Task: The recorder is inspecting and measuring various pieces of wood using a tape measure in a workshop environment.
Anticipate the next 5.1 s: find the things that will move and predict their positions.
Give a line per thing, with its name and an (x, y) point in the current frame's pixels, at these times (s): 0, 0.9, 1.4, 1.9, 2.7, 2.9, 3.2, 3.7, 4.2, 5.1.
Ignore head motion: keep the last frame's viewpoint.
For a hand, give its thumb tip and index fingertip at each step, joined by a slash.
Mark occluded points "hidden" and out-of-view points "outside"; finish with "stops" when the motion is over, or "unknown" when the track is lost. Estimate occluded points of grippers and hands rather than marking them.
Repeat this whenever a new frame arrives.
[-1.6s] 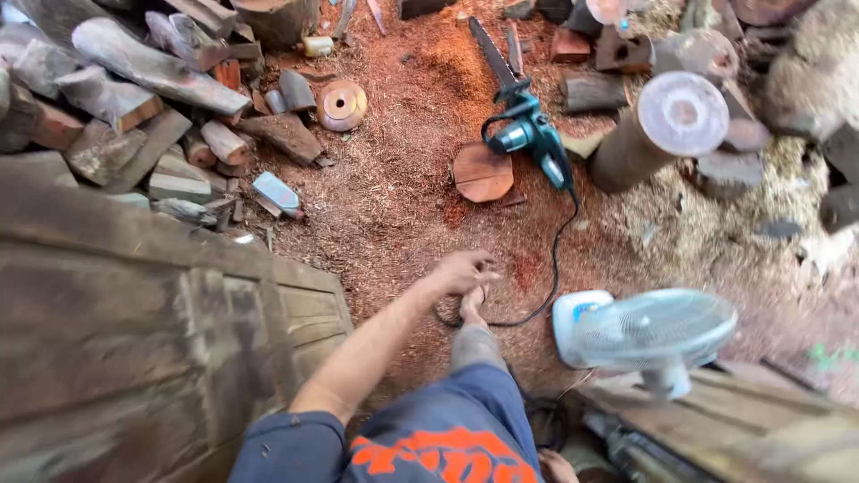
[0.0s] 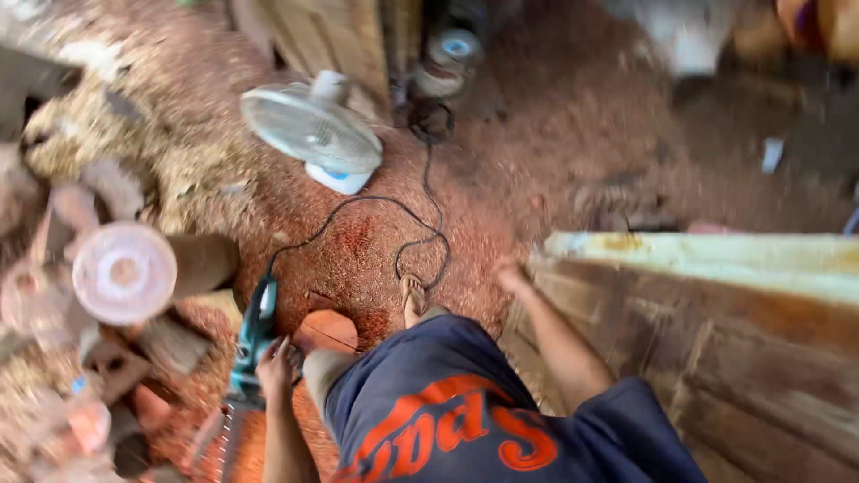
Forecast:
orange and black tape measure: hidden outside (532, 178) (471, 376) outside outside outside outside (284, 457) outside
white electric fan: (313, 131) (313, 131) (313, 131) (313, 131) (313, 131) (313, 131) (313, 131) (355, 167) (336, 186) (295, 247)
left hand: (282, 340)/(280, 337) outside (507, 164)/(502, 166) (462, 362)/(465, 386) outside outside outside outside/(291, 481) (254, 457)/(250, 453) outside
right hand: (489, 273)/(487, 271) (491, 239)/(490, 244) (493, 196)/(489, 191) (454, 356)/(457, 353) outside outside outside/(279, 480) (317, 199)/(318, 151) (315, 217)/(298, 177) outside

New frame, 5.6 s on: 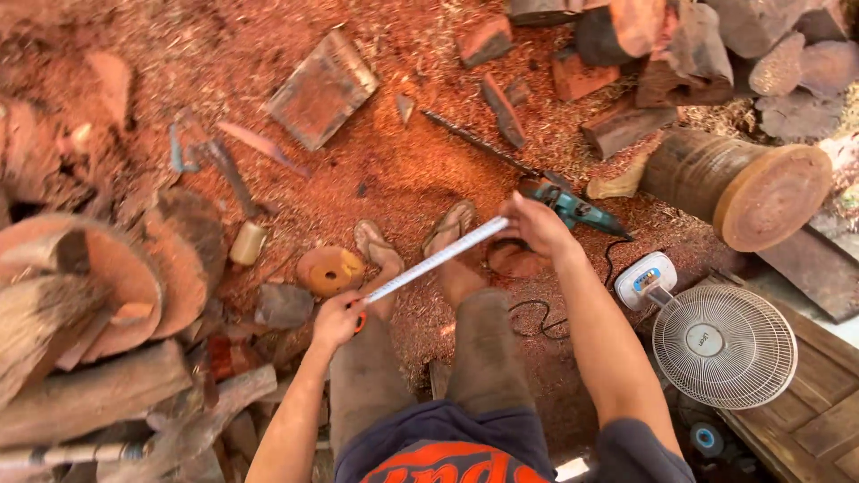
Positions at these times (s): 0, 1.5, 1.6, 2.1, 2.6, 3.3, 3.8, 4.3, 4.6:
orange and black tape measure: (357, 315) (313, 180) stops
rounded red wood chunk with a dark face: (620, 30) (368, 96) (333, 111) (289, 115) (288, 109) (295, 91) (311, 89) (304, 88) (304, 88)
left hand: (367, 301)/(363, 301) (288, 89)/(317, 83) (254, 84)/(304, 82) (257, 114)/(291, 96) (254, 135)/(264, 71) (268, 115)/(284, 83) (302, 145)/(273, 83) (285, 122)/(269, 81) (274, 110)/(271, 83)
right hand: (519, 192)/(509, 206) (406, 110)/(405, 77) (381, 123)/(377, 86) (332, 136)/(324, 100) (350, 120)/(352, 85) (357, 103)/(356, 81) (375, 81)/(372, 79) (375, 85)/(372, 81) (366, 93)/(362, 75)

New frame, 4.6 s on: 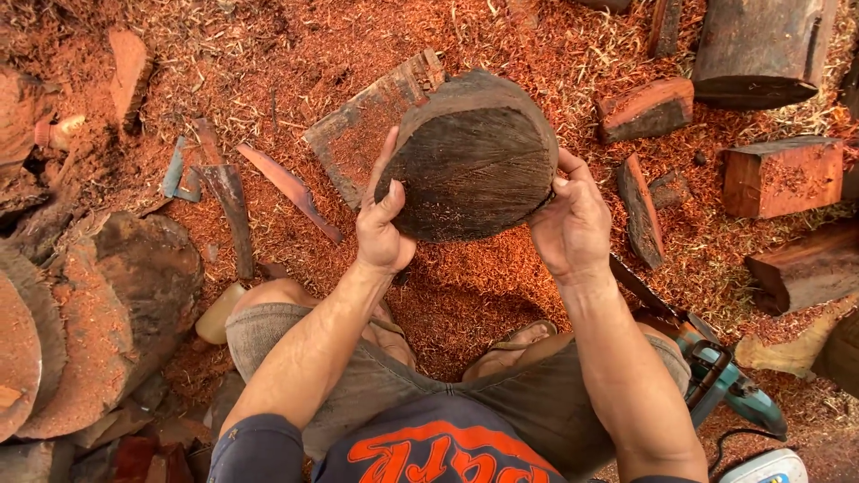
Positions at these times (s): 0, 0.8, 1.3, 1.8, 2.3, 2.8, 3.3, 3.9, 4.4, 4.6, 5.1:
rounded red wood chunk with a dark face: (468, 158) (423, 85) (421, 88) (418, 95) (409, 100) (409, 103) (379, 92) (371, 157) (368, 126) (369, 118) (373, 127)
small dark wood wedge: hidden hidden hidden (451, 114) (450, 154) (557, 189) hidden hidden hidden hidden hidden
left hand: (395, 178)/(395, 132) (402, 31)/(353, 5) (452, 17)/(425, 12) (458, 33)/(433, 15) (457, 33)/(427, 23) (460, 44)/(434, 26) (379, 128)/(344, 34) (367, 210)/(309, 135) (330, 173)/(300, 88) (333, 176)/(288, 110) (290, 97)/(295, 48)
right hand: (556, 179)/(550, 148) (461, 77)/(472, 21) (459, 61)/(460, 59) (474, 98)/(463, 60) (472, 181)/(451, 170) (584, 207)/(578, 177) (437, 150)/(428, 137) (390, 220)/(400, 135) (419, 191)/(453, 100) (418, 177)/(437, 63) (411, 208)/(457, 150)

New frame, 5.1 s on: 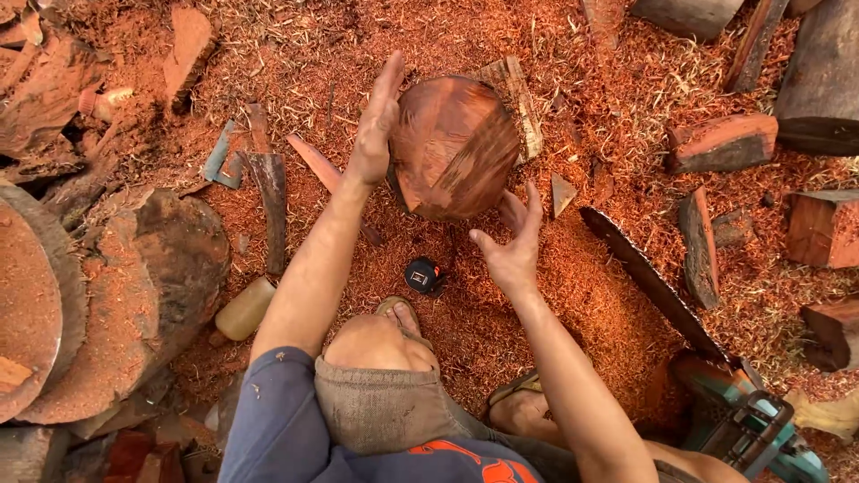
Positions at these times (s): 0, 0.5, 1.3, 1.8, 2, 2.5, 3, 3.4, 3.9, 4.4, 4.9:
rounded red wood chunk with a dark face: (452, 148) (451, 156) (408, 153) (398, 158) (401, 154) (435, 169) (466, 178) (471, 182) (476, 150) (491, 153) (491, 153)
left hand: (381, 107)/(388, 58) (401, 219)/(377, 171) (369, 187)/(344, 144) (381, 179)/(352, 137) (363, 168)/(350, 137) (387, 195)/(373, 142) (458, 255)/(428, 160) (471, 256)/(439, 164) (507, 236)/(450, 159) (427, 301)/(450, 273) (428, 333)/(449, 243)
right hand: (472, 234)/(531, 182) (502, 215)/(514, 186) (516, 197)/(520, 175) (464, 187)/(495, 142) (469, 182)/(494, 135) (536, 199)/(527, 152) (548, 190)/(539, 164) (544, 193)/(545, 158) (537, 101)/(530, 97) (565, 242)/(556, 235) (443, 304)/(435, 274)

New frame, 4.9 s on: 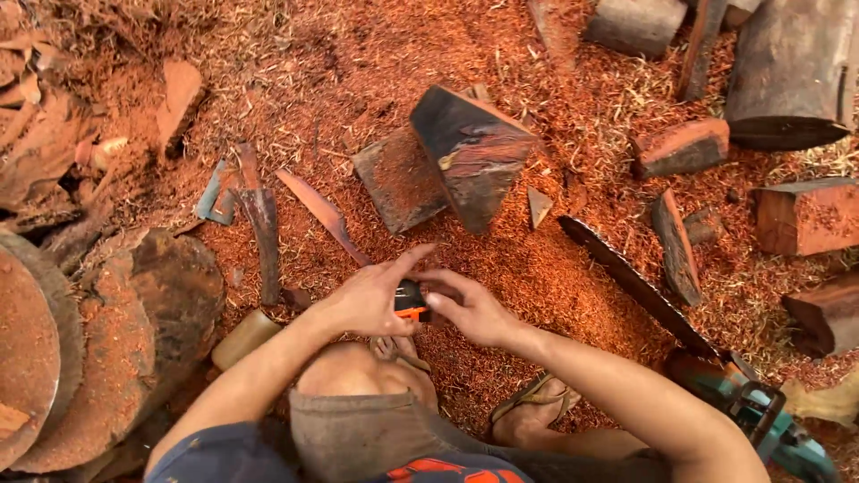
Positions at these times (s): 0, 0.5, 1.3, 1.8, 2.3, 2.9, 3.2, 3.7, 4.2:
orange and black tape measure: (409, 302) (432, 287) (428, 265) (377, 255) (353, 235) (350, 234) (357, 231) (342, 208) (340, 205)
left hand: (415, 329)/(430, 242) (451, 309)/(433, 237) (455, 279)/(422, 263) (405, 244)/(384, 250) (365, 226)/(361, 238) (368, 226)/(360, 236) (365, 223)/(365, 230) (357, 204)/(354, 207) (358, 197)/(352, 213)
right hand: (430, 302)/(421, 277) (445, 283)/(430, 249) (472, 293)/(457, 252) (494, 203)/(494, 203) (507, 142)/(504, 125) (505, 138)/(503, 119) (515, 138)/(515, 121) (505, 119)/(505, 107) (500, 112)/(497, 102)

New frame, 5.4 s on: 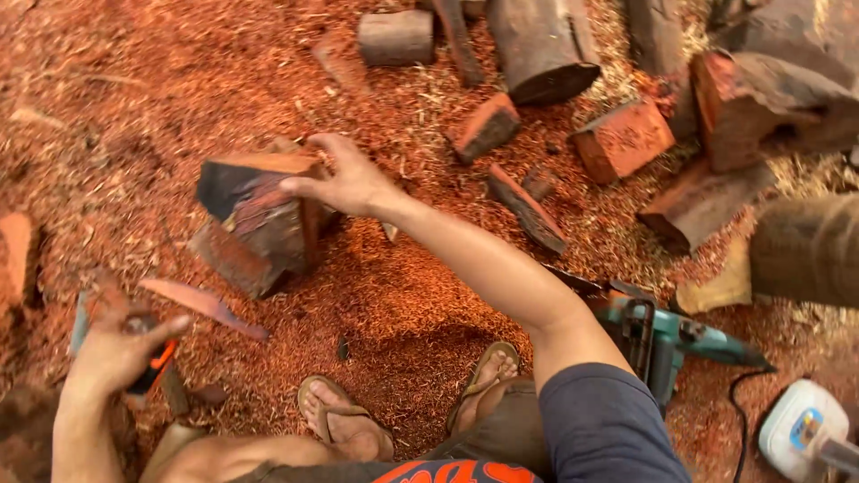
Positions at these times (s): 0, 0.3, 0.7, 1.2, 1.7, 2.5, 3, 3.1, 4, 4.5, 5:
orange and black tape measure: (152, 362) (190, 382) (205, 378) (210, 377) (209, 377) (218, 390) (266, 395) (298, 376) (211, 451) stops
rounded red wood chunk with a dark face: (266, 208) (268, 193) (269, 195) (264, 217) (264, 217) (264, 217) (264, 217) (264, 217) (259, 275) (253, 265) (252, 246)
rectangular red wood block: (621, 141) (621, 141) (621, 141) (621, 141) (640, 138) (628, 49) (505, 5) outside (432, 42) stops
left hand: (182, 323)/(143, 310) (233, 348)/(214, 346) (234, 361)/(227, 336) (249, 359)/(237, 336) (248, 358)/(236, 333) (261, 367)/(255, 325) (306, 364)/(298, 322) (309, 346)/(306, 312) (222, 292)/(230, 265) (212, 273)/(244, 260) (160, 287)/(199, 232)
right hand: (283, 187)/(313, 137) (278, 180)/(302, 140) (283, 181)/(302, 137) (584, 49)/(599, 37) (601, 121)/(679, 145) (704, 82)/(662, 36) (570, 13)/outside (518, 37)/(529, 16) (326, 337)/(315, 268) (326, 293)/(334, 253) (344, 231)/(333, 202)

